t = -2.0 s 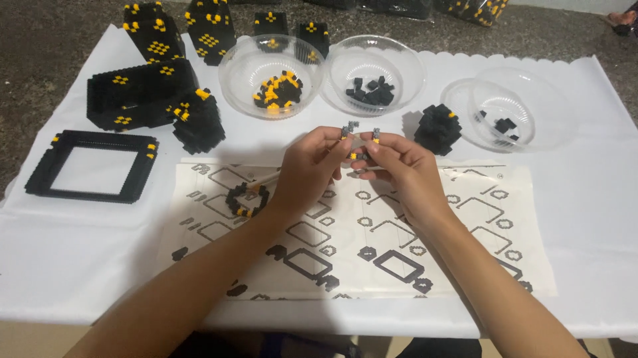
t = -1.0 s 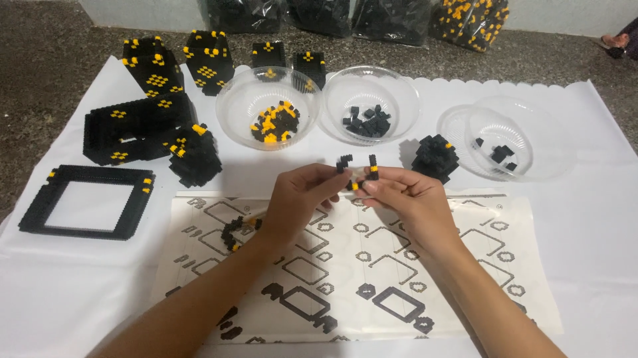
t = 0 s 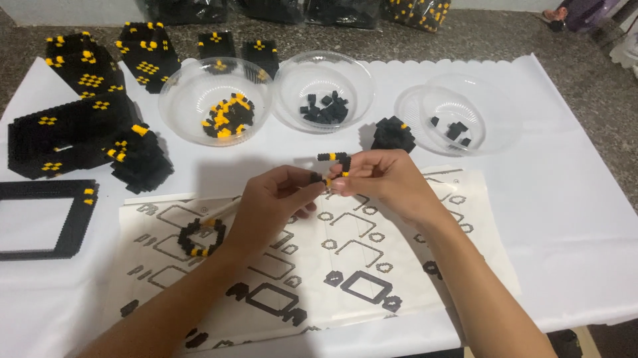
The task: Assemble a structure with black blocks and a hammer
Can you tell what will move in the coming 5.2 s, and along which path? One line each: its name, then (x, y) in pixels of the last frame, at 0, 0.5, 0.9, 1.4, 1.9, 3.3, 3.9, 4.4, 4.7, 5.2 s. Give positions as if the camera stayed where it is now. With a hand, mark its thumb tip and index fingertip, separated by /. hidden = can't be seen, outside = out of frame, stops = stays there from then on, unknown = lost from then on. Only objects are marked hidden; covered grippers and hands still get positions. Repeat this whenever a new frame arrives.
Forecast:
open black and yellow block ring: (334, 170) (329, 171) (333, 166) (334, 168) (334, 169) (336, 186) (361, 214) (349, 187) (338, 174) (334, 179)
small black block: hidden hidden hidden hidden hidden hidden hidden (416, 117) (357, 156) (361, 146)
left hand: (320, 188)/(317, 180) (322, 192)/(309, 163) (324, 191)/(304, 151) (320, 187)/(305, 152) (322, 190)/(307, 153) (326, 203)/(325, 186) (344, 225)/(344, 212) (336, 200)/(337, 185) (328, 190)/(319, 168) (328, 193)/(322, 174)
right hand: (335, 189)/(332, 174) (332, 189)/(332, 170) (337, 187)/(336, 164) (338, 188)/(338, 164) (336, 191)/(336, 166) (428, 96)/(423, 96) (486, 125)/(455, 123) (422, 121)/(410, 106) (368, 163)/(354, 143) (365, 155)/(361, 142)

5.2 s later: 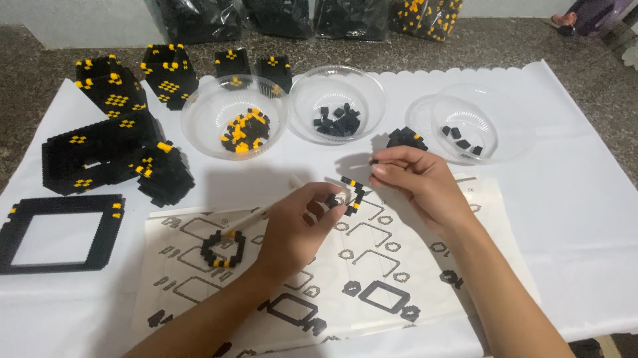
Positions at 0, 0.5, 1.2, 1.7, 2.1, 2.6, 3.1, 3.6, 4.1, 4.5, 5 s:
open black and yellow block ring: (348, 196) (336, 213) (337, 217) (343, 217) (342, 213) (343, 207) (340, 192) (351, 185) stops
small black block: (374, 162) (334, 199) hidden hidden hidden hidden hidden hidden (323, 186) stops
left hand: (343, 210)/(336, 191) (345, 212)/(344, 184) (327, 205)/(327, 197) (320, 199)/(323, 192) (327, 206)/(326, 199) (327, 210)/(327, 202) (324, 201)/(324, 192) (320, 193)/(318, 176) stops
right hand: (378, 172)/(374, 158) (345, 202)/(345, 185) (344, 211)/(340, 198) (346, 209)/(340, 192) (349, 211)/(342, 194) (349, 204)/(343, 185) (339, 199)/(336, 175) (338, 205)/(331, 190) stops

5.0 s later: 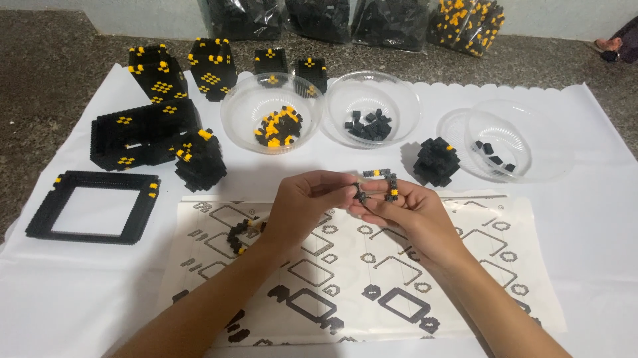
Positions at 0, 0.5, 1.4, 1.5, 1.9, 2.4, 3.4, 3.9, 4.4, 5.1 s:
open black and yellow block ring: (378, 185) (379, 186) (379, 187) (380, 186) (380, 186) (380, 186) (381, 188) (368, 207) (365, 207) (365, 226)
small white hammer: (271, 214) (271, 214) (271, 214) (271, 214) (271, 214) (271, 214) (271, 214) (271, 214) (322, 181) (355, 205)
left hand: (353, 192)/(351, 179) (352, 194)/(353, 181) (353, 193)/(352, 180) (354, 192)/(354, 179) (353, 196)/(353, 182) (354, 197)/(354, 183) (355, 195)/(355, 185) (346, 204)/(348, 197) (314, 190)/(318, 173) (343, 207)/(342, 203)
right hand: (367, 206)/(359, 187) (367, 207)/(360, 187) (368, 207)/(360, 186) (369, 207)/(360, 186) (367, 206)/(360, 187) (368, 205)/(359, 187) (370, 207)/(361, 186) (386, 207)/(380, 201) (374, 225)/(367, 210) (368, 244)/(363, 219)

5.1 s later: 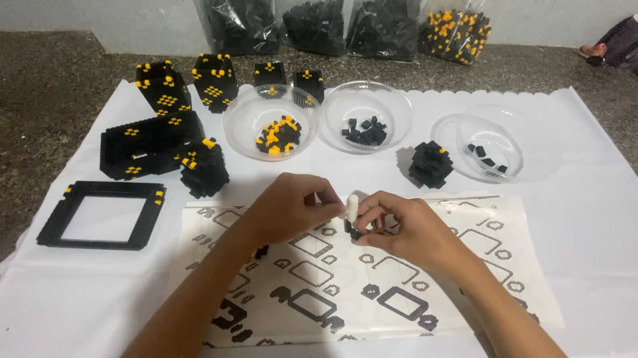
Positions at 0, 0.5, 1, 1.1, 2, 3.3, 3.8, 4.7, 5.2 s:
small white hammer: (349, 208) (354, 222) (353, 224) (355, 220) (353, 226) (354, 226) (355, 218) (347, 188) (351, 197)
left hand: (338, 211)/(338, 207) (340, 222)/(338, 223) (338, 223)/(337, 224) (339, 221)/(337, 223) (345, 223)/(343, 223) (347, 223)/(344, 219) (349, 220)/(344, 219) (339, 187)/(339, 186) (342, 196)/(340, 193)
right hand: (364, 246)/(358, 222) (364, 246)/(360, 223) (362, 246)/(355, 215) (363, 246)/(355, 212) (361, 248)/(353, 208) (361, 247)/(352, 208) (361, 246)/(352, 207) (381, 203)/(379, 183) (379, 204)/(374, 187)

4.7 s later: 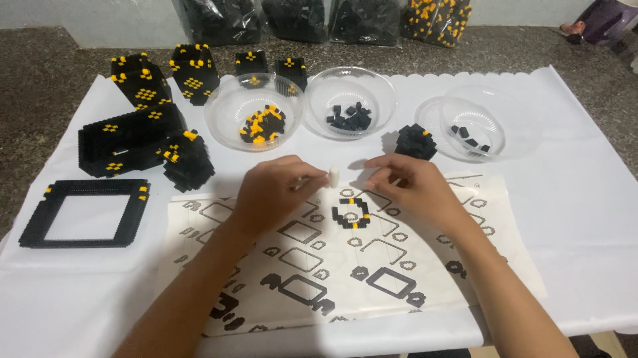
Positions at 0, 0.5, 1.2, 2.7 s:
small white hammer: (331, 177) (336, 186) (337, 187) (335, 210)
left hand: (323, 176)/(323, 175) (326, 185)/(325, 182) (326, 186)/(325, 183) (327, 209)/(325, 209)
right hand: (367, 190)/(363, 170) (364, 192)/(359, 174) (363, 194)/(357, 178) (354, 232)/(348, 190)

